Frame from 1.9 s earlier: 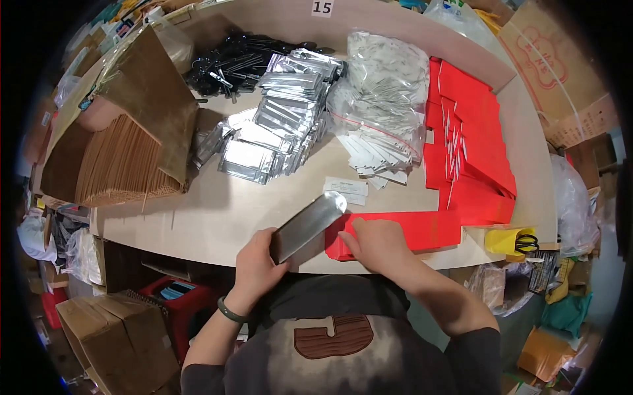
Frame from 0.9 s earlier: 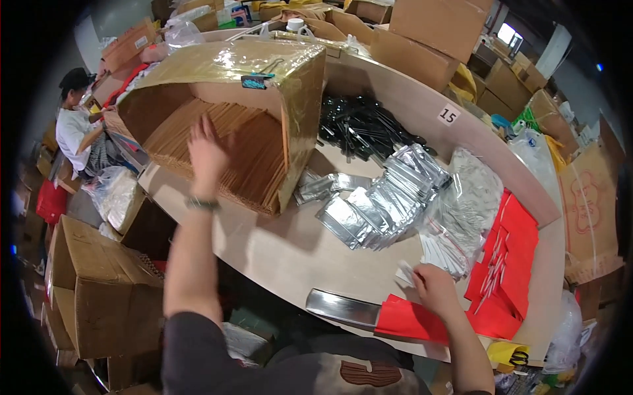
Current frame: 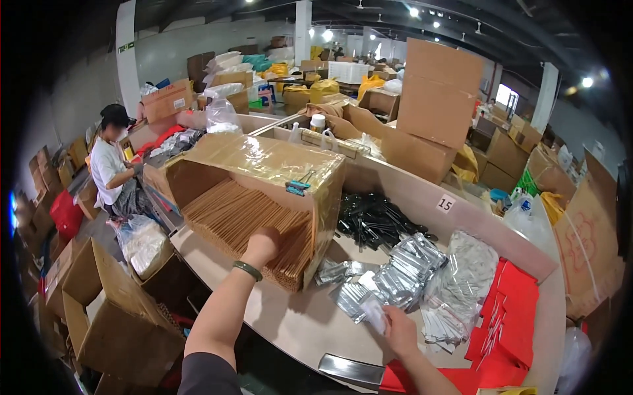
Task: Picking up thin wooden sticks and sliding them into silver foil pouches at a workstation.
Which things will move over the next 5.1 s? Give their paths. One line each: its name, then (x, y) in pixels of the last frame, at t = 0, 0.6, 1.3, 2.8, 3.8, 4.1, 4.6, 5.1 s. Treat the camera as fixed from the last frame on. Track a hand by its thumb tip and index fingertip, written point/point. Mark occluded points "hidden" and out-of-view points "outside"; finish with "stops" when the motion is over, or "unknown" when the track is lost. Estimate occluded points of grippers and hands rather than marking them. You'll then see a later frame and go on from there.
metal scoop: (353, 370) (353, 370) (362, 363) (352, 365) (352, 365) (352, 365) (352, 365) (364, 359)
red paper sleeve: (435, 381) (437, 368) (442, 376) hidden hidden hidden hidden hidden
pair of wooden chopsticks: (282, 229) (334, 361) hidden hidden hidden hidden hidden hidden
pair of wooden chopsticks: hidden hidden hidden hidden (275, 217) (267, 217) (343, 363) hidden
silver foil packet: (373, 311) (348, 359) (365, 362) hidden hidden hidden hidden hidden
silver foil packet: hidden hidden hidden hidden (375, 290) (351, 339) (346, 360) hidden
small white paper packet: (414, 340) (414, 340) (414, 340) (409, 336) (371, 341) (359, 342) hidden hidden
left hand: (276, 242)/(273, 244) (303, 352)/(302, 352) (362, 367)/(361, 353) (340, 326)/(346, 297) (280, 238)/(276, 229) (263, 225)/(263, 223) (320, 360)/(320, 356) (360, 375)/(370, 346)
right hand: (381, 321)/(383, 315) (380, 384)/(387, 369) (368, 375)/(375, 363) (403, 351)/(408, 350) (384, 306)/(385, 302) (365, 343)/(365, 334) (370, 386)/(380, 373) (373, 378)/(378, 365)

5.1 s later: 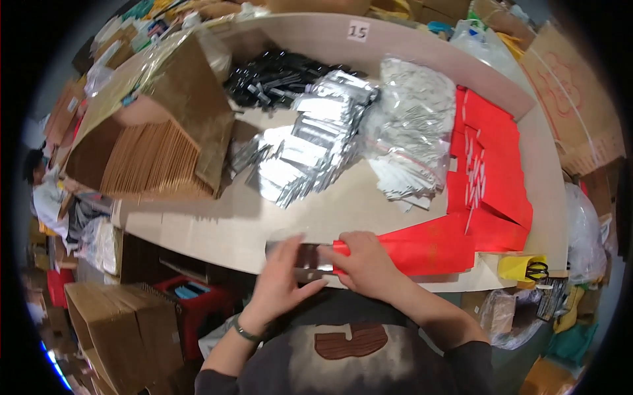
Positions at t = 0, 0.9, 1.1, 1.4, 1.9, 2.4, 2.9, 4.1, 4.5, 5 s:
metal scoop: (309, 258) (365, 247) (336, 247) (319, 249) (305, 266) stops
red paper sleeve: hidden (436, 255) (426, 254) (430, 255) (416, 254) stops
pair of wooden chopsticks: hidden hidden hidden hidden hidden hidden hidden (169, 149) (160, 156) (270, 229)
silver foil packet: hidden hidden hidden hidden hidden hidden hidden (312, 145) (308, 165) (289, 261)
fanned stack of foil packets: (285, 181) (285, 181) (285, 181) (285, 181) (285, 181) (332, 210) (352, 202) (334, 210) stops
left hand: (318, 276)/(310, 237) (330, 284)/(330, 268) (306, 272)/(306, 245) (300, 279)/(300, 245) (266, 199)/(255, 167) (314, 207)/(286, 178) (338, 214)/(341, 177) (168, 164)/(167, 164) (163, 167)/(163, 165) (240, 255)/(246, 256)
right hand: (336, 273)/(333, 256) (366, 259)/(380, 250) (362, 252)/(374, 252) (362, 254)/(367, 248) (433, 212)/(436, 209) (461, 189)/(487, 168) (396, 189)/(399, 185) (318, 168)/(319, 166) (321, 171)/(325, 171) (308, 261)/(312, 251)

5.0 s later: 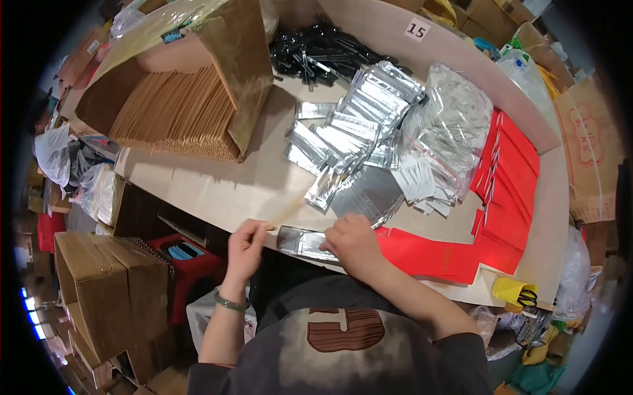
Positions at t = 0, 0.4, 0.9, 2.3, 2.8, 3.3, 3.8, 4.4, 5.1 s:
metal scoop: (309, 247) (309, 247) (342, 252) (327, 236) (327, 236) (327, 236) (327, 236) (366, 243) (364, 234)
red paper sleeve: (420, 255) (422, 258) (438, 257) hidden hidden hidden hidden hidden hidden
red paper sleeve: hidden hidden hidden (424, 252) (424, 252) (424, 252) (424, 252) (466, 253) hidden
pair of wooden chopsticks: (295, 205) (341, 249) hidden hidden hidden hidden hidden hidden hidden
pair of wooden chopsticks: hidden hidden hidden hidden (201, 112) (292, 221) (332, 236) hidden hidden
silver foil packet: (309, 241) (342, 242) hidden hidden hidden hidden hidden hidden hidden
silver foil packet: hidden hidden hidden hidden (299, 148) (308, 243) (333, 241) hidden hidden
left hand: (259, 226)/(264, 228) (326, 249)/(324, 242) (328, 259)/(333, 235) (241, 175)/(240, 155) (202, 125)/(204, 119) (251, 230)/(251, 233) (321, 237)/(323, 228) (332, 243)/(346, 213) (330, 254)/(334, 226)
right hand: (328, 244)/(334, 235) (359, 270)/(364, 254) (378, 272)/(370, 253) (413, 192)/(420, 192) (304, 159)/(307, 158) (327, 248)/(328, 243) (353, 260)/(358, 244) (376, 255)/(376, 244) (377, 249)/(388, 251)

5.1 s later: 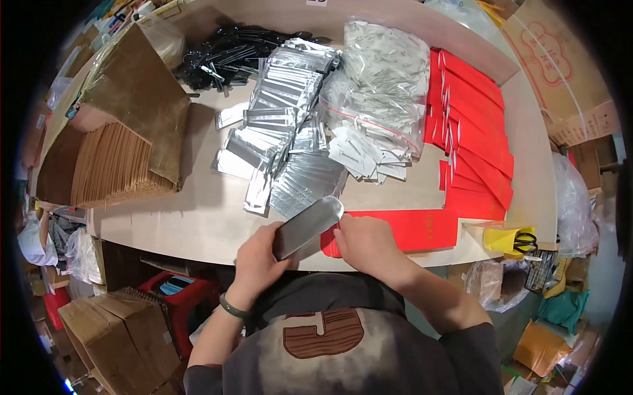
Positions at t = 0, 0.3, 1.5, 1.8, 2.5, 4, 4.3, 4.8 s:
metal scoop: (308, 227) (283, 247) (263, 245) (263, 245) (282, 237) (261, 251) stops
red paper sleeve: (404, 230) (384, 227) (357, 233) (384, 229) (388, 230) hidden hidden hidden
pair of wooden chopsticks: hidden hidden (96, 152) (249, 245) hidden hidden hidden hidden
pair of wooden chopsticks: hidden hidden hidden hidden hidden hidden (130, 154) (114, 156)
silver foil packet: hidden hidden (269, 136) (272, 242) hidden hidden hidden hidden
small white paper packet: hidden hidden hidden hidden hidden (374, 155) (351, 163) hidden
left hand: (288, 254)/(282, 225) (289, 264)/(287, 225) (108, 192)/(112, 188) (209, 256)/(211, 253) (279, 252)/(271, 225) (152, 195)/(144, 185) (134, 160)/(133, 157) (114, 173)/(113, 167)
right hand: (334, 235)/(348, 234) (313, 230)/(320, 228) (282, 158)/(278, 152) (306, 250)/(308, 236) (312, 255)/(307, 241) (371, 163)/(378, 162) (361, 172)/(368, 168) (256, 174)/(254, 168)

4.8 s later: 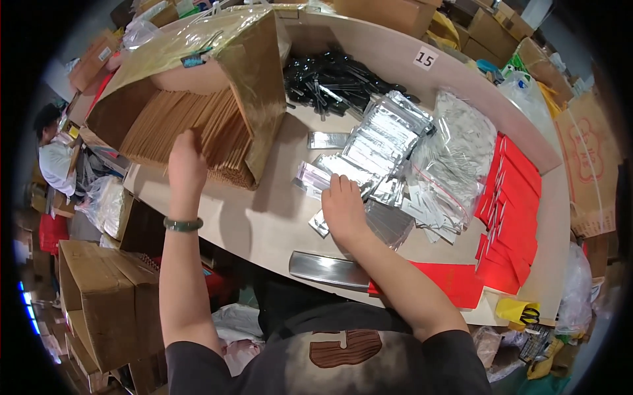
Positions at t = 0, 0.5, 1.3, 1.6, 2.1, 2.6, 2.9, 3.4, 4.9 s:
metal scoop: (330, 271) (330, 271) (346, 273) (374, 268) (363, 270) (327, 267) (327, 267) (327, 267) (393, 286)
red paper sleeve: (440, 281) (440, 281) (443, 279) (499, 245) (499, 245) hidden hidden hidden hidden
red paper sleeve: hidden hidden hidden (417, 280) (446, 282) (437, 279) (437, 279) (437, 279) hidden
pair of wooden chopsticks: (200, 123) (317, 257) hidden hidden hidden hidden hidden hidden hidden
silver foil packet: (316, 180) (333, 269) hidden hidden hidden hidden hidden hidden hidden
silver foil packet: hidden hidden hidden hidden hidden hidden (326, 181) (315, 245) hidden
left hand: (194, 140)/(194, 134) (268, 273)/(274, 265) (337, 280)/(339, 257) (355, 296)/(354, 276) (336, 286)/(343, 259) (299, 243)/(298, 215) (216, 145)/(213, 136) (199, 139)/(199, 138) (357, 301)/(360, 281)
right hand: (334, 199)/(333, 193) (358, 280)/(362, 270) (373, 290)/(373, 277) (430, 285)/(435, 263) (392, 275)/(399, 279) (421, 218)/(422, 211) (346, 192)/(348, 191) (331, 253)/(329, 240) (389, 289)/(399, 274)

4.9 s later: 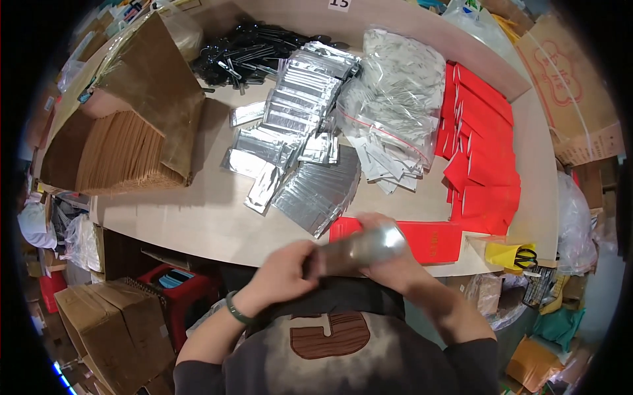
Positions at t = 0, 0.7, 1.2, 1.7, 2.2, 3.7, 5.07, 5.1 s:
metal scoop: (358, 251) (290, 243) (274, 246) (274, 246) (274, 246) (298, 251) (278, 253) (278, 253)
red paper sleeve: (420, 242) (420, 242) (420, 242) (420, 242) (383, 241) hidden hidden hidden
red paper sleeve: hidden hidden hidden hidden hidden (374, 242) (394, 236) (392, 236)
pair of wooden chopsticks: hidden hidden (146, 154) (120, 133) (282, 233) hidden hidden hidden
silver foil packet: hidden hidden (247, 150) (269, 241) (284, 227) hidden hidden hidden
left hand: (315, 277)/(313, 255) (264, 245)/(257, 212) (151, 165)/(151, 168) (136, 183)/(141, 185) (281, 238)/(277, 229) (305, 246)/(292, 208) (238, 256)/(238, 252) (254, 253)/(253, 248)
right hand: (347, 258)/(356, 239) (374, 166)/(375, 156) (260, 165)/(262, 155) (285, 246)/(284, 235) (312, 259)/(315, 239) (344, 187)/(356, 182) (323, 262)/(321, 244) (322, 264)/(320, 246)

